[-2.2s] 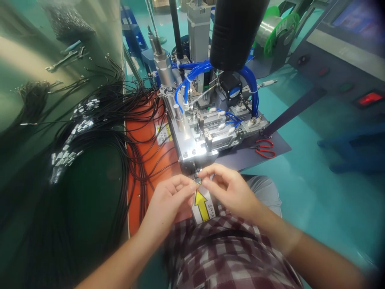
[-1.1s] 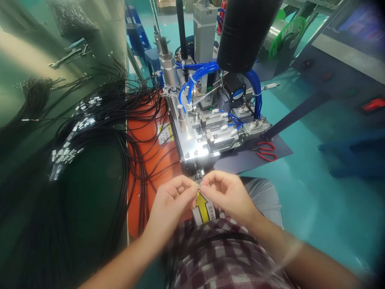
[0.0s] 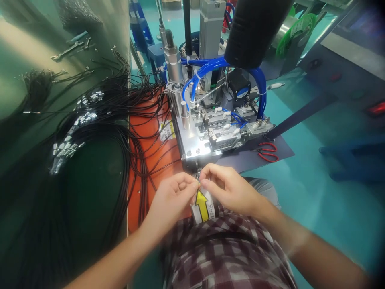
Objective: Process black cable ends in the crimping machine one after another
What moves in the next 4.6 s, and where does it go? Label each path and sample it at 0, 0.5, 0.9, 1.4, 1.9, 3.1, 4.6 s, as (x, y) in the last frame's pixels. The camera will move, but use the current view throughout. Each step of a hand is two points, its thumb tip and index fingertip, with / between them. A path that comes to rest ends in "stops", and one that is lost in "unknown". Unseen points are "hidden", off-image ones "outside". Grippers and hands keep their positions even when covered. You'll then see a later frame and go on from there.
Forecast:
black cable: (198, 183) (198, 181) (201, 175) (203, 170) stops
left hand: (202, 182)/(198, 193) (201, 184)/(200, 180) (194, 181)/(201, 178) (191, 179)/(202, 171) (191, 179)/(201, 172) (189, 182)/(201, 172) (191, 179)/(201, 172)
right hand: (202, 182)/(203, 187) (206, 176)/(212, 183) (208, 170)/(213, 176) (206, 167)/(210, 173) stops

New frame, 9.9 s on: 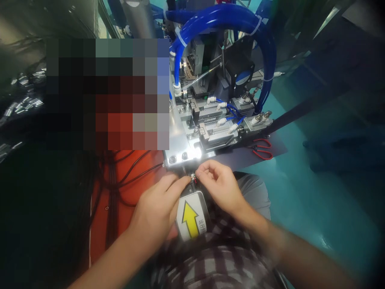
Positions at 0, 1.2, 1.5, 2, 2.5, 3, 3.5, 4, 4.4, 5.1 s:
black cable: (191, 177) (191, 177) (192, 177) (192, 176) (192, 176) (193, 176) (192, 176) (189, 178) (183, 181) (189, 178)
left hand: (179, 190)/(188, 180) (179, 190)/(188, 180) (178, 190)/(188, 181) (178, 189)/(188, 180) (180, 187)/(189, 178) (178, 188)/(189, 179) (179, 189)/(190, 181) (173, 190)/(187, 182) (164, 193)/(177, 185) (171, 196)/(187, 180)

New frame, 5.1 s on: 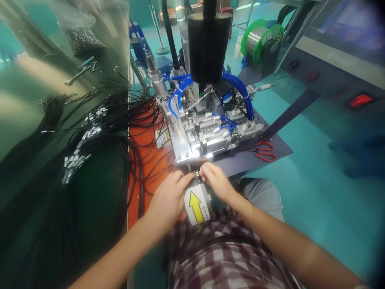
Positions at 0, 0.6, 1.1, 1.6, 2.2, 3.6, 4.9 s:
black cable: (194, 174) (194, 176) (193, 175) (174, 185) (172, 183) (162, 172) (148, 181)
left hand: (180, 187)/(193, 177) (181, 186)/(194, 178) (182, 186)/(194, 176) (163, 193)/(169, 190) (156, 190)/(169, 185) (158, 171)/(162, 165) (118, 201)/(137, 192)
right hand: (201, 167)/(204, 178) (198, 169)/(204, 179) (198, 168)/(204, 178) (199, 168)/(204, 178) (198, 169)/(203, 176) (230, 220)/(233, 225) unknown

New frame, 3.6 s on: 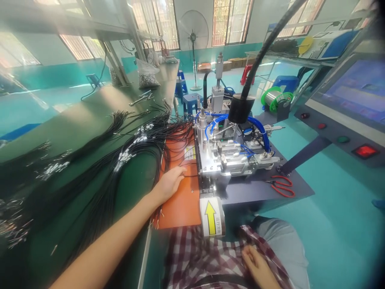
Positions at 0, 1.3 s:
black cable: (189, 177) (179, 180)
left hand: (185, 176)/(188, 172) (158, 188)/(168, 187)

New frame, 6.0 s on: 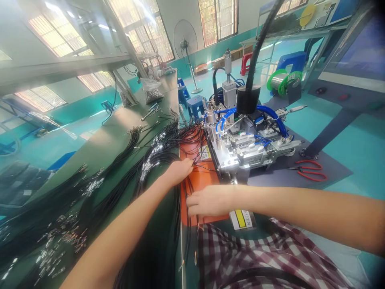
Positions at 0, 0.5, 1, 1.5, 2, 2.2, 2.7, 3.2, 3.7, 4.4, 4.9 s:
black cable: (191, 186) (200, 192) (206, 199) (216, 202) (232, 214) (232, 195) (235, 183) (231, 185) (231, 190) (231, 187) (224, 190)
right hand: (198, 212)/(194, 214) (219, 223)/(219, 227) (242, 248)/(237, 262) (241, 224)/(233, 228) (239, 216)/(234, 215) (247, 201)/(242, 189) (241, 181)/(243, 185) (239, 179)/(238, 184) (237, 190)/(232, 181) (240, 188)/(234, 189) (235, 186)/(235, 189)

